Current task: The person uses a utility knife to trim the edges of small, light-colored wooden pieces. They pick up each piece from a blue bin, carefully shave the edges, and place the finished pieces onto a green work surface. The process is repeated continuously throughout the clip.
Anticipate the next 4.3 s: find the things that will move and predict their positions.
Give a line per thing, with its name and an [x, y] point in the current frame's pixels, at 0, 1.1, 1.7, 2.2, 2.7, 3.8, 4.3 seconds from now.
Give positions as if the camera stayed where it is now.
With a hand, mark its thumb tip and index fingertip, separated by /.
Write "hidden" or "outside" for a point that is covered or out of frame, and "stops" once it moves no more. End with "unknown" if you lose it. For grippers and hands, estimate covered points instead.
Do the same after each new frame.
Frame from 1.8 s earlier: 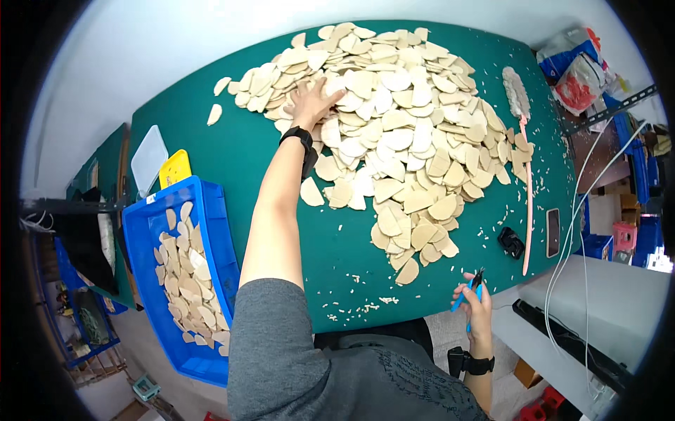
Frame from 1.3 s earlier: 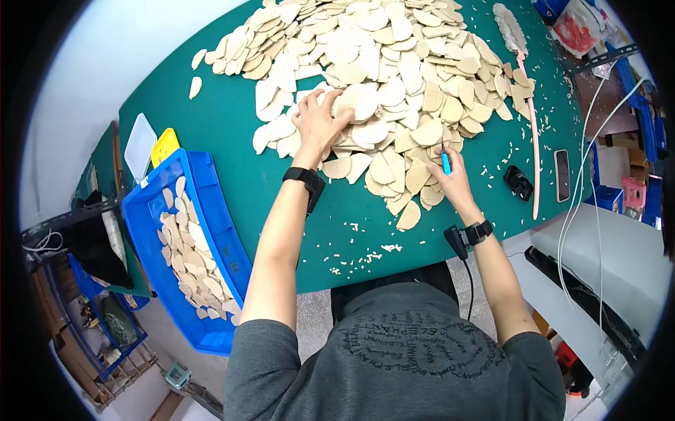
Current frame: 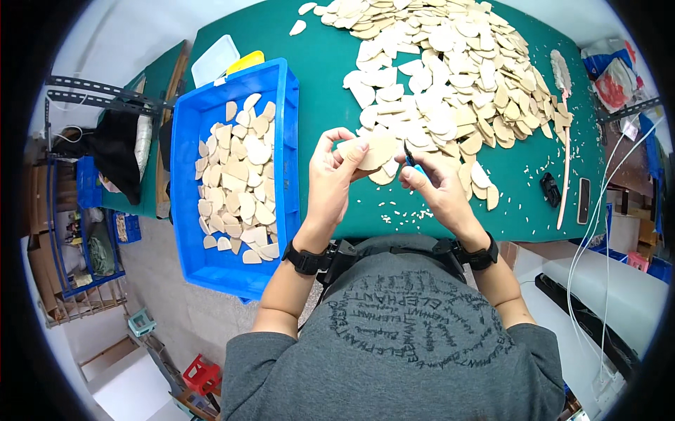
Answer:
blue-handled cutters: [415, 165] [414, 170] [444, 166] [432, 174] [411, 170] [419, 161] [413, 170]
half-round wooden piece: [370, 152] [365, 164] hidden hidden hidden hidden hidden
half-round wooden piece: hidden hidden [371, 153] [378, 160] [365, 166] [311, 162] [358, 189]
left hand: [362, 143]/[359, 136] [362, 161]/[360, 149] [319, 164]/[304, 148] [379, 161]/[373, 144] [369, 170]/[361, 149] [313, 169]/[301, 151] [358, 191]/[352, 172]
right hand: [405, 172]/[399, 160] [399, 177]/[397, 160] [431, 170]/[428, 163] [423, 179]/[421, 167] [399, 179]/[397, 163] [404, 168]/[402, 163] [395, 185]/[395, 177]

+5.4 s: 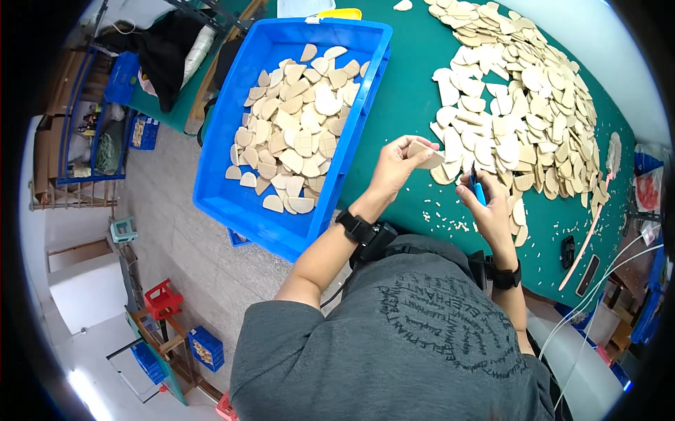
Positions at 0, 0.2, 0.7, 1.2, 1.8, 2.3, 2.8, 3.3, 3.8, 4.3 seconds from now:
blue-handled cutters: [477, 186] [467, 185] [464, 189] [468, 190] [471, 182] [478, 184] [473, 184] [466, 180] [470, 176] [488, 166]
half-round wooden piece: [425, 156] [420, 160] [430, 167] [438, 171] [428, 169] hidden hidden hidden hidden hidden
left hand: [427, 150]/[426, 141] [420, 151]/[418, 143] [431, 161]/[428, 149] [442, 169]/[437, 154] [426, 160]/[423, 150] [293, 133]/[282, 122] [325, 139]/[315, 134] [317, 142]/[314, 142] [376, 122]/[382, 114] [443, 123]/[431, 106]
right hand: [460, 189]/[465, 181] [450, 185]/[451, 178] [451, 191]/[450, 178] [455, 190]/[456, 179] [455, 183]/[454, 184] [462, 182]/[464, 179] [457, 183]/[460, 180] [450, 180]/[454, 177] [454, 174]/[456, 173] [474, 164]/[476, 163]

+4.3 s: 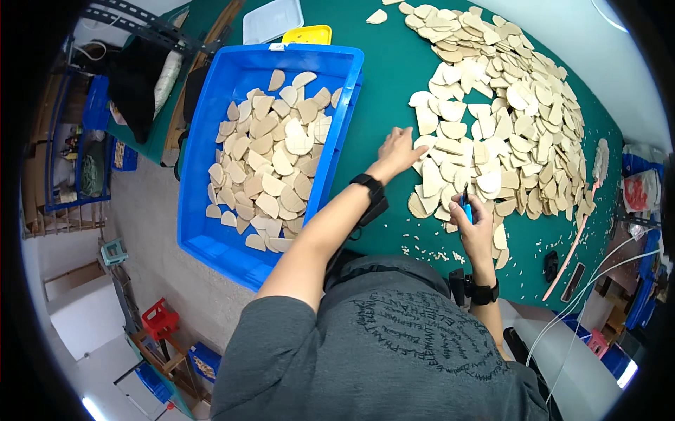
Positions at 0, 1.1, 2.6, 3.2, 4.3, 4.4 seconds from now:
blue-handled cutters: [466, 206] [324, 276] [392, 198] [395, 221] hidden hidden
half-round wooden piece: [424, 143] [305, 294] [359, 145] [360, 155] hidden hidden
left hand: [422, 151]/[409, 133] [316, 308]/[299, 276] [352, 171]/[350, 161] [344, 183]/[351, 177] [328, 285]/[329, 276] [329, 280]/[330, 272]
right hand: [452, 205]/[454, 202] [319, 281]/[317, 274] [382, 202]/[383, 199] [385, 222]/[383, 220] [398, 275]/[386, 278] [398, 273]/[386, 277]

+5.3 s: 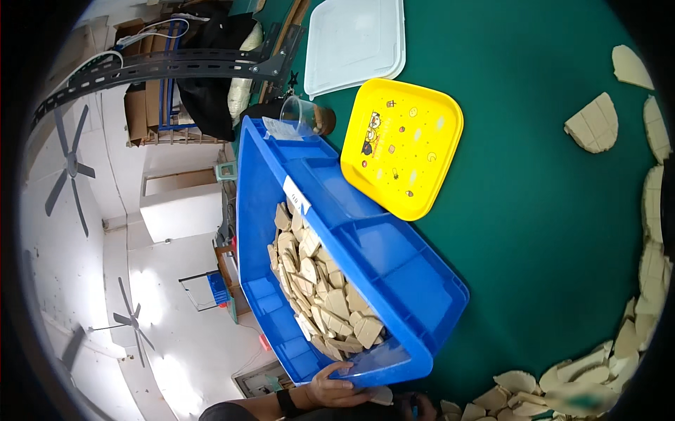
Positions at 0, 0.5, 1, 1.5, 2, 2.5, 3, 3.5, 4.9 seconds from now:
blue-handled cutters: [415, 408] [419, 393] outside outside outside outside outside outside outside
half-round wooden piece: [381, 396] [381, 385] outside outside outside outside hidden hidden hidden
half-round wooden piece: hidden hidden hidden hidden hidden hidden [464, 396] outside outside
left hand: [358, 391]/[370, 397] [374, 384]/[375, 382] outside outside outside outside [464, 408]/[462, 384] outside outside
right hand: [404, 397]/[406, 392] [412, 389]/[410, 386] outside outside outside outside outside outside outside

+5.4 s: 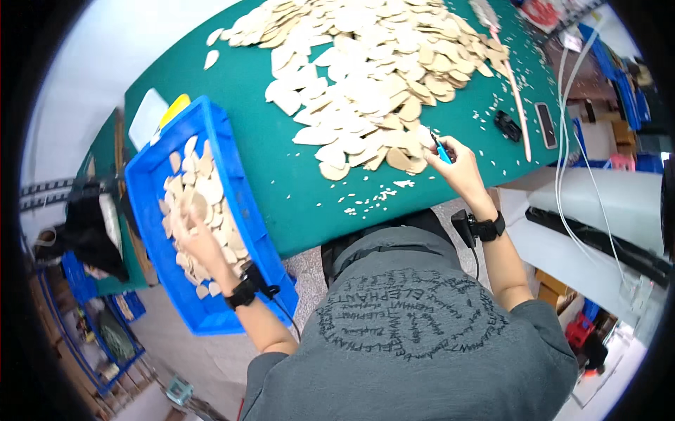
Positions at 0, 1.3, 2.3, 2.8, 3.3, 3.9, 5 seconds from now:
blue-handled cutters: [441, 151] [545, 131] [373, 168] [340, 184] [352, 170] [361, 168] [374, 160]
half-round wooden piece: [333, 169] [348, 144] [318, 181] [280, 207] [310, 197] [324, 197] hidden
left hand: [192, 208]/[180, 201] [339, 149]/[329, 150] [325, 173]/[313, 156] [275, 191]/[291, 166] [322, 182]/[316, 167] [335, 183]/[326, 167] [334, 160]/[333, 152]
right hand: [426, 155]/[435, 150] [536, 134]/[547, 129] [371, 171]/[356, 173] [336, 191]/[327, 190] [349, 184]/[342, 171] [358, 181]/[356, 176] [370, 172]/[367, 160]

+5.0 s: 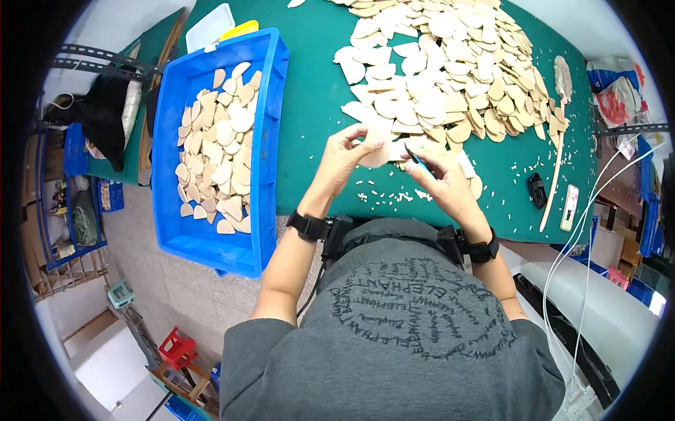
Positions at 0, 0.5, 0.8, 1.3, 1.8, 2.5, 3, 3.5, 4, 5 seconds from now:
blue-handled cutters: [417, 159] [414, 154] [415, 154] [415, 147] [433, 147] [415, 139] [411, 146] [407, 145] [402, 141] [425, 155]
half-round wooden piece: [376, 147] [376, 160] [377, 159] [345, 152] hidden hidden hidden hidden hidden hidden
half-round wooden piece: [358, 112] [358, 112] [358, 112] [358, 112] [359, 113] [375, 139] [373, 151] [370, 150] hidden hidden
left hand: [379, 142]/[380, 134] [387, 154]/[388, 145] [388, 155]/[389, 146] [343, 144]/[345, 135] [357, 115]/[340, 107] [378, 137]/[372, 112] [381, 147]/[381, 127] [378, 146]/[378, 126] unknown
right hand: [409, 168]/[409, 157] [400, 165]/[398, 150] [403, 165]/[402, 153] [405, 153]/[401, 147] [422, 152]/[420, 148] [404, 148]/[399, 129] [401, 156]/[397, 141] [398, 154]/[397, 148] [394, 148]/[394, 147] [415, 161]/[413, 154]

